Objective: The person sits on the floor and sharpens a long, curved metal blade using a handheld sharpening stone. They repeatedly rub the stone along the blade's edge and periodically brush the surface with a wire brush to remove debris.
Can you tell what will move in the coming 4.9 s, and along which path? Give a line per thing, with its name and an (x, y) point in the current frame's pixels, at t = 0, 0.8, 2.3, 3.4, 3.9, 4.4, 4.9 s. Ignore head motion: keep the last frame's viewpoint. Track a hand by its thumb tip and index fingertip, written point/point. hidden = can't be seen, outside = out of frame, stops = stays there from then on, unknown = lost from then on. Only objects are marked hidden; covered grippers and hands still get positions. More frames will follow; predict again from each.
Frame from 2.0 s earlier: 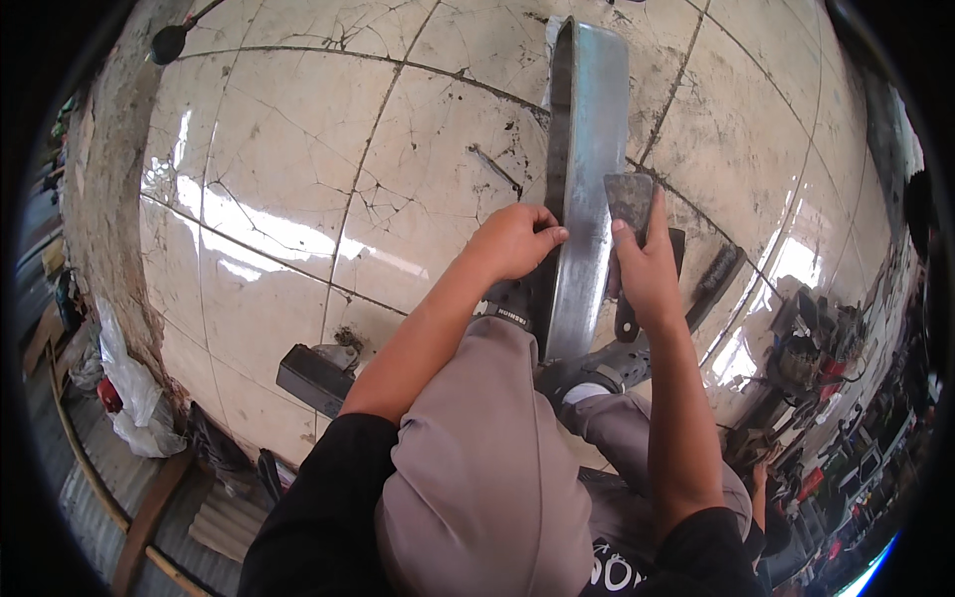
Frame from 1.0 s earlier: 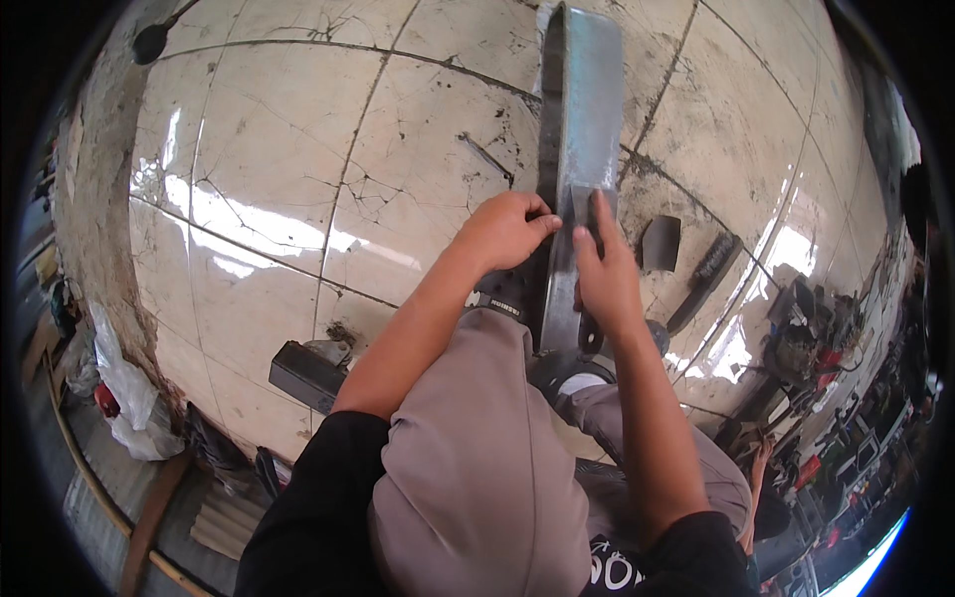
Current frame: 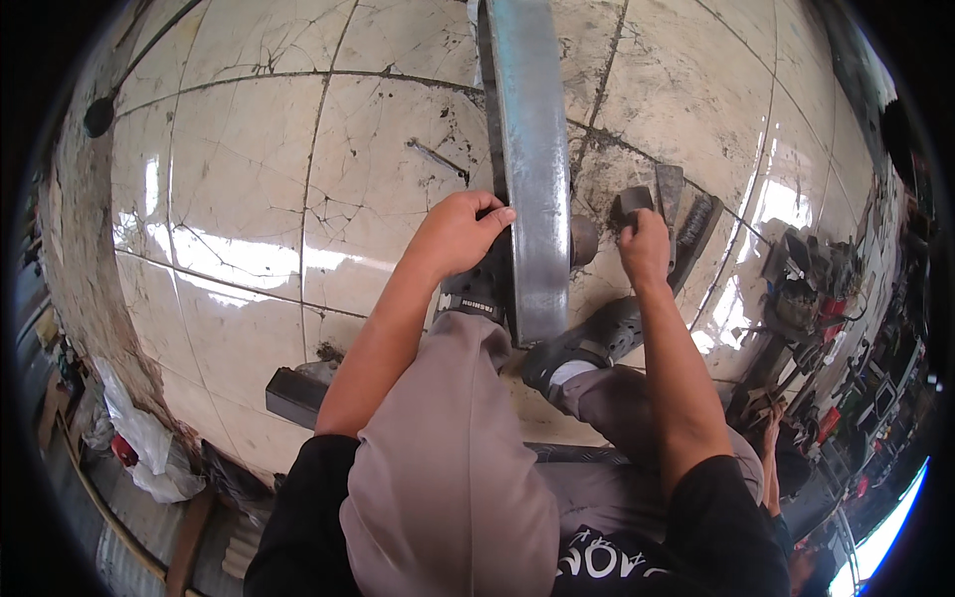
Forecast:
dark gray abrasive pad: (631, 209) (492, 193) (481, 206) (478, 211) (474, 191) (472, 154) (471, 200)
left hand: (510, 213)/(497, 217) (513, 217)/(501, 219) (516, 264)/(504, 245) (515, 265)/(503, 243) (515, 265)/(502, 251) stops
right hand: (624, 225)/(633, 210) (549, 238)/(547, 184) (530, 248)/(534, 194) (528, 252)/(533, 197) (527, 245)/(521, 172) (530, 204)/(515, 135) (533, 248)/(521, 178)

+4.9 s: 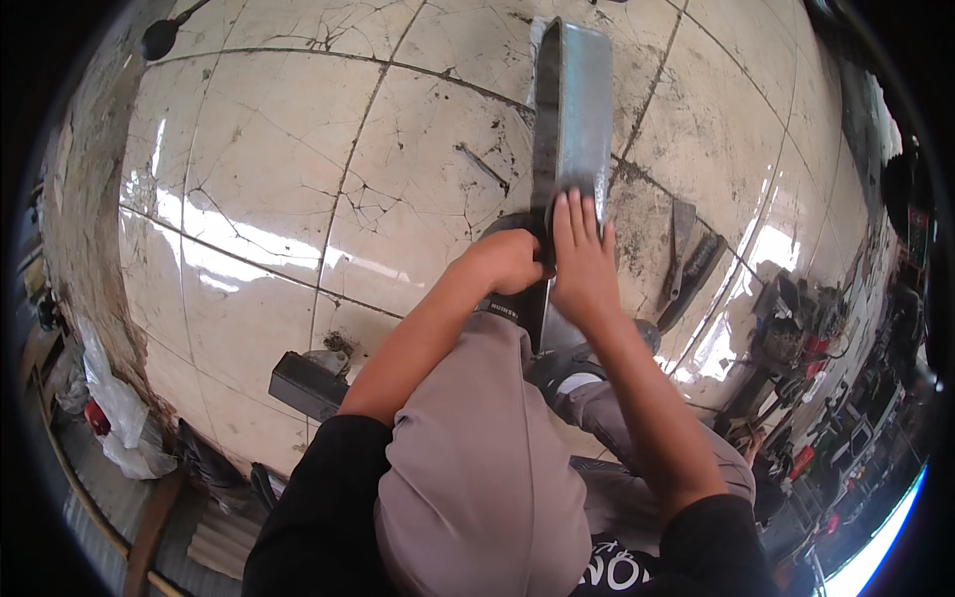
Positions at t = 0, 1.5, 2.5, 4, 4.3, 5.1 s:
dark gray abrasive pad: (576, 206) (588, 175) (570, 195) (573, 210) (574, 192) (581, 199)
right hand: (562, 262)/(564, 195) (573, 224)/(582, 169) (555, 254)/(562, 186) (556, 268)/(565, 200) (551, 251)/(566, 188) (568, 249)/(575, 193)

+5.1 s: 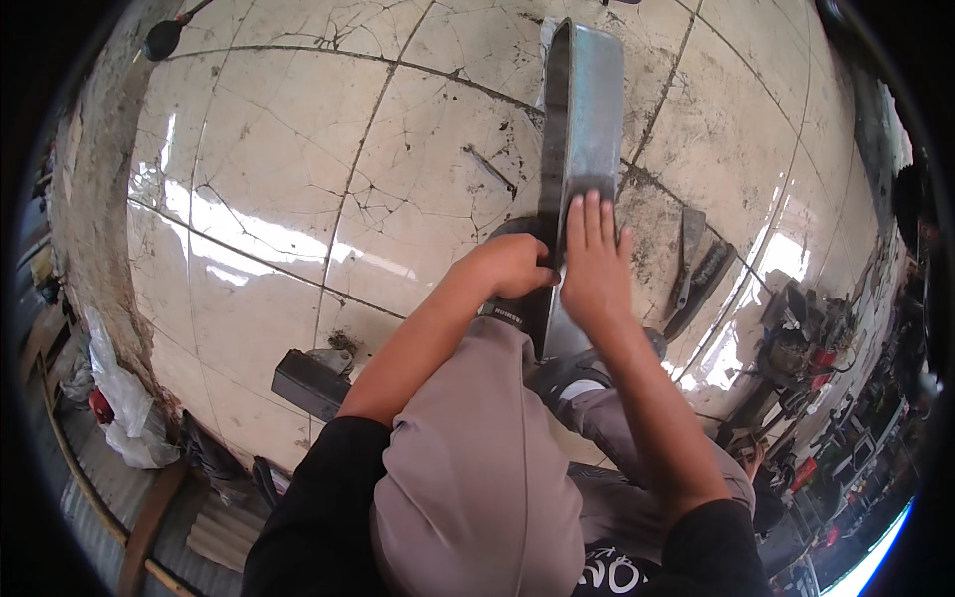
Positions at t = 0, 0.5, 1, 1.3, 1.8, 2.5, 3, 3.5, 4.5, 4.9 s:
dark gray abrasive pad: (589, 204) (590, 197) (594, 166) (589, 192) (589, 168) (577, 200) (575, 169) (581, 173) (584, 206) (585, 209)
right hand: (575, 255)/(584, 198) (581, 250)/(588, 190) (578, 210)/(591, 159) (570, 235)/(581, 184) (563, 230)/(579, 168) (561, 256)/(572, 192) (561, 221)/(571, 160) (564, 229)/(574, 165) (562, 260)/(573, 199) (569, 269)/(576, 204)

